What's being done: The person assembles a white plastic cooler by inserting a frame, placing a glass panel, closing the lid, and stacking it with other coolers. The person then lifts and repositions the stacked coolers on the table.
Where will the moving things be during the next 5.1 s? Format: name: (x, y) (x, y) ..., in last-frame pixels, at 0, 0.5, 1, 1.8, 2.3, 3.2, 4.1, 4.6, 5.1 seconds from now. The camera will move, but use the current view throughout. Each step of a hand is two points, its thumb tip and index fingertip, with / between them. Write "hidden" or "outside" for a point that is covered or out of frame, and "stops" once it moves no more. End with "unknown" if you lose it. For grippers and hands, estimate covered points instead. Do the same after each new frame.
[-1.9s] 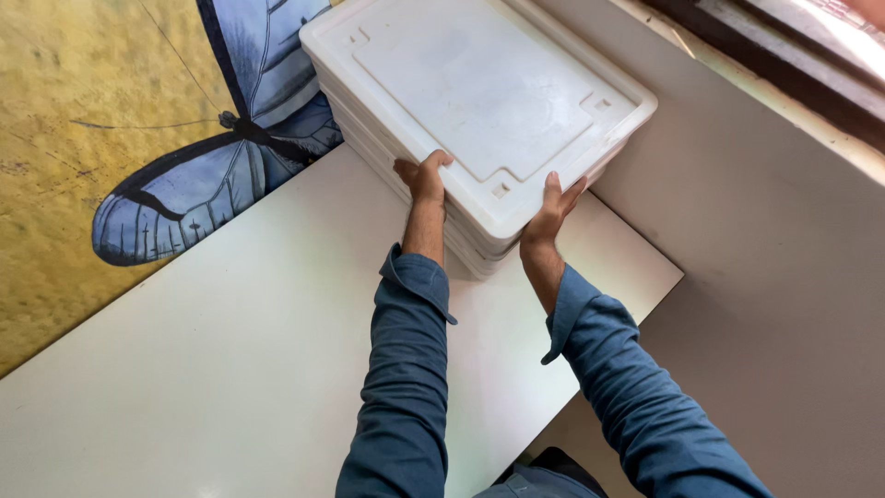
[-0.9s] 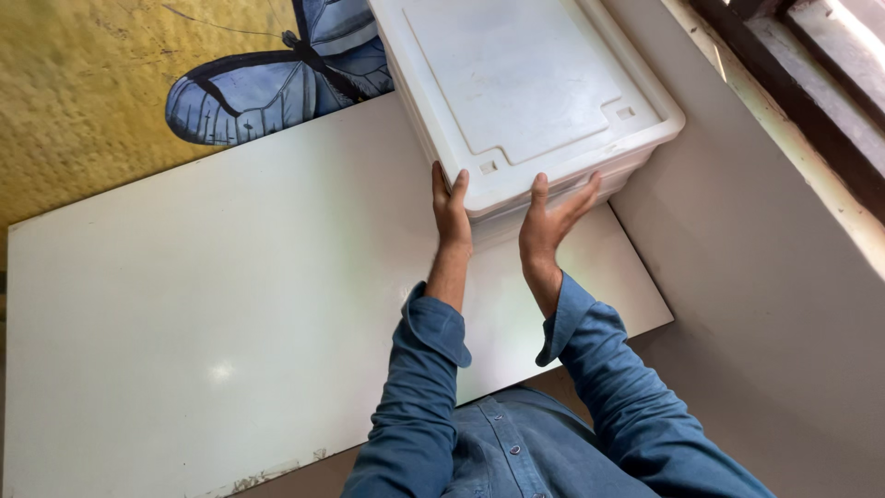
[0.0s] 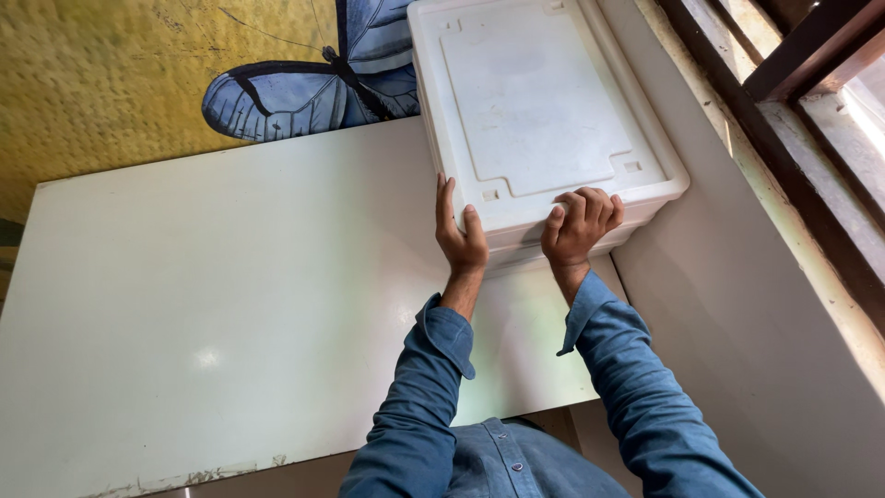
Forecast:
white lidded plastic box with smudged lid: (536, 108) (534, 111) (535, 116) (504, 141) (476, 150) (476, 150) (499, 99) (489, 87) (481, 95)
white lidded plastic box with clean lid: (514, 246) (514, 246) (514, 246) (514, 246) (514, 246) (514, 246) (434, 181) (427, 165) (423, 170)
stack of white plastic boxes: (514, 261) (514, 261) (514, 261) (514, 261) (514, 261) (514, 261) (452, 229) (445, 221) (444, 224)
left hand: (467, 208)/(450, 179) (463, 214)/(451, 184) (461, 227)/(441, 193) (440, 257)/(430, 232) (351, 302)/(354, 283) (443, 213)/(443, 205) (447, 151)/(444, 160) (433, 133)/(448, 141) (430, 146)/(441, 155)
right hand: (558, 204)/(558, 201) (557, 214)/(563, 194) (547, 227)/(560, 201) (510, 251)/(539, 231) (412, 294)/(420, 282) (469, 231)/(544, 221) (461, 222)/(539, 217) (457, 219)/(532, 220) (458, 227)/(530, 224)

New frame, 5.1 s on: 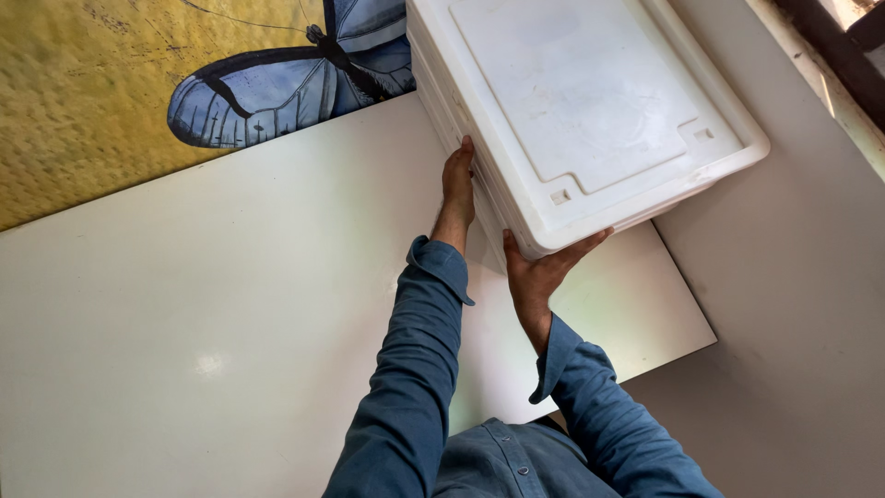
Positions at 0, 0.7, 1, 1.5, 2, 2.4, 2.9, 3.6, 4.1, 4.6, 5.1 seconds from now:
white lidded plastic box with smudged lid: (578, 94) (552, 128) (553, 146) (553, 151) (557, 153) (550, 155) (574, 182) (570, 169) (565, 174) (549, 169) (552, 164)
white lidded plastic box with clean lid: (484, 180) (434, 192) (438, 216) (438, 219) (431, 211) (433, 217) (451, 245) (450, 232) (453, 231) (451, 225) (448, 223)
stack of white plastic boxes: (489, 228) (494, 272) (508, 298) (512, 310) (512, 313) (518, 316) (579, 398) stops
left hand: (465, 138)/(471, 144) (465, 188)/(470, 193) (469, 214)/(472, 218) (473, 218)/(463, 205) (456, 185)/(458, 185) (459, 196)/(459, 197) (501, 216)/(492, 202) (523, 219)/(468, 216) (528, 222)/(476, 219) (521, 216)/(479, 222) (537, 217)/(472, 220)
right hand: (506, 232)/(600, 231) (527, 268)/(623, 249) (539, 285)/(628, 256) (532, 282)/(615, 264) (542, 277)/(625, 262) (552, 281)/(619, 262) (632, 304)/(648, 265) (640, 248)/(681, 243) (631, 259)/(635, 234) (599, 253)/(654, 218) (612, 250)/(661, 223)

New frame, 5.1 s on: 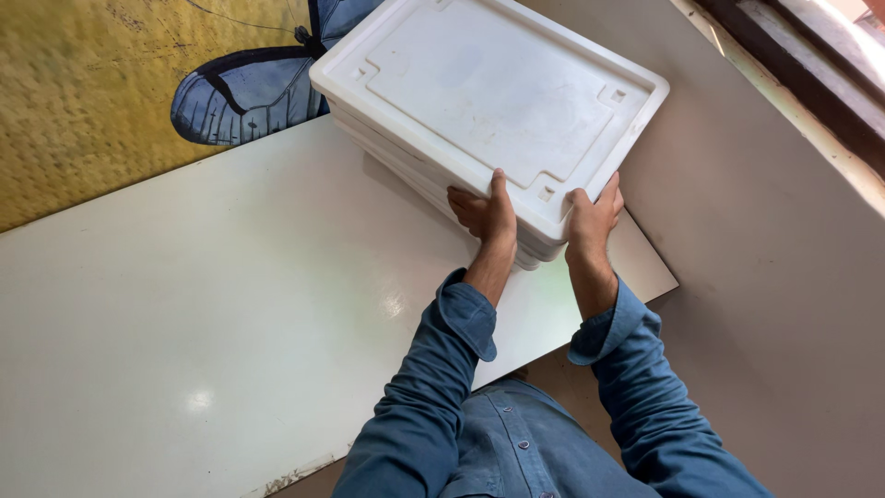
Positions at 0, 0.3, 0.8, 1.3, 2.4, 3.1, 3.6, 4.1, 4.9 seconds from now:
white lidded plastic box with smudged lid: (489, 100) (496, 91) (472, 83) (467, 87) (467, 93) (467, 95) (469, 84) stops
white lidded plastic box with clean lid: (415, 166) (418, 157) (400, 163) (392, 176) (394, 174) (469, 252) stops
left hand: (501, 173)/(448, 189) (509, 173)/(453, 186) (477, 181)/(424, 176) (440, 179)/(423, 194) (452, 220)/(465, 212) (456, 217)/(455, 215) (470, 203)/(490, 200) (424, 194)/(456, 194) (454, 179)/(453, 196)
right hand: (573, 196)/(613, 167) (590, 172)/(609, 150) (535, 183)/(580, 170) (570, 184)/(569, 182) (464, 221)/(478, 201) (471, 220)/(467, 207) (475, 208)/(469, 191) (445, 218)/(449, 192) (550, 185)/(525, 190)

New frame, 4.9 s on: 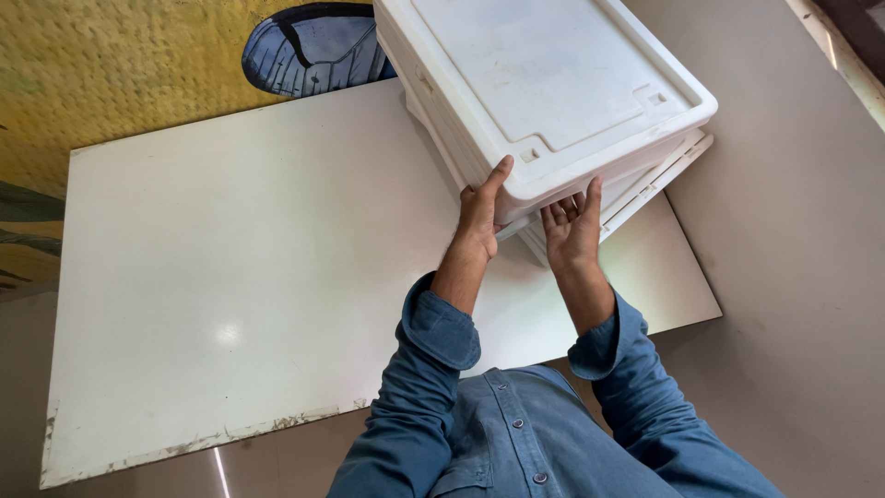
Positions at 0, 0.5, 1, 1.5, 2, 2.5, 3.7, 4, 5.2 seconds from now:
white lidded plastic box with smudged lid: (536, 72) (530, 64) (527, 65) (521, 75) (494, 98) (382, 167) (239, 313) (237, 293) (253, 240)
left hand: (507, 161)/(499, 180) (495, 154)/(484, 168) (492, 154)/(489, 164) (480, 169)/(479, 172) (455, 192)/(450, 196) (369, 271)/(374, 257) (242, 399)/(270, 378) (280, 374)/(282, 370) (342, 302)/(337, 314)
right hand: (600, 184)/(571, 187) (643, 137)/(612, 144) (624, 131)/(607, 143) (613, 157)/(598, 155) (593, 175)/(576, 166) (501, 225)/(492, 203) (340, 310)/(343, 295) (307, 359)/(317, 353) (351, 290)/(367, 286)

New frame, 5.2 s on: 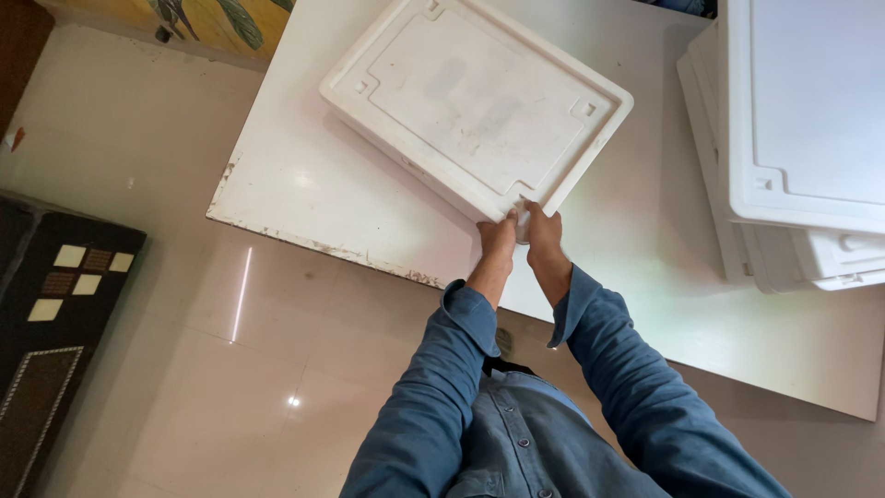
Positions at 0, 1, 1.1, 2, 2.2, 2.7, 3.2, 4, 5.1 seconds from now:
white lidded plastic box with smudged lid: (477, 108) (450, 63) (449, 56) (452, 43) (452, 54) stops
stack of white plastic boxes: (795, 256) (795, 256) (795, 256) (795, 256) (795, 256) (795, 256) (795, 256) (709, 232) (711, 232)
left hand: (514, 210)/(495, 218) (524, 160)/(500, 185) (527, 153)/(500, 177) (542, 131)/(514, 149) (556, 138)/(525, 169) (659, 144)/(644, 146) (756, 166)/(707, 148) (774, 157)/(724, 124) (770, 139)/(699, 137)
right hand: (530, 203)/(538, 206) (540, 137)/(555, 131) (541, 129)/(558, 123) (581, 112)/(596, 117) (632, 124)/(634, 135) (735, 183)/(711, 175) (802, 232)/(767, 234) (833, 222)/outside (880, 203)/outside

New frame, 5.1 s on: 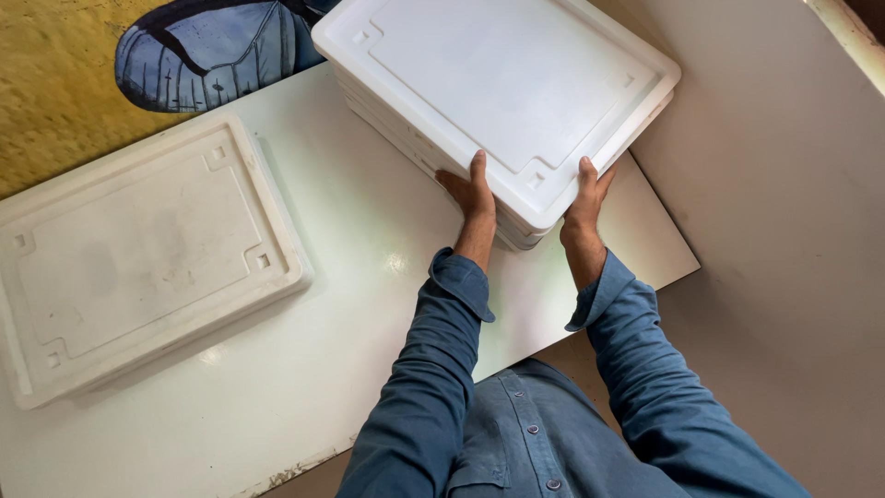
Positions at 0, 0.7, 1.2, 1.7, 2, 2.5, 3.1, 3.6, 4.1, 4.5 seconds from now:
white lidded plastic box with smudged lid: (141, 259) (141, 259) (141, 259) (141, 259) (141, 259) (141, 259) (141, 259) (141, 259) (157, 271) (147, 276)
white lidded plastic box with clean lid: (495, 80) (514, 66) (544, 56) (546, 58) (543, 61) (549, 68) (560, 67) stops
stack of white plastic boxes: (512, 231) (498, 206) (435, 97) (447, 129) stops
left hand: (479, 155)/(438, 172) (483, 129)/(441, 142) (493, 110)/(450, 113) (469, 116)/(464, 112) (471, 133)/(460, 127) (484, 157)/(472, 152) (430, 217)/(428, 204) (325, 298)/(332, 281) (257, 339)/(250, 330) (246, 329)/(239, 330)
right hand: (585, 162)/(612, 155) (587, 154)/(608, 150) (594, 154)/(609, 155) (593, 149)/(612, 141) (591, 149)/(612, 141) (599, 157)/(600, 151) (536, 224)/(531, 224) (393, 266)/(396, 264) (307, 271)/(320, 258) (297, 285)/(314, 272)

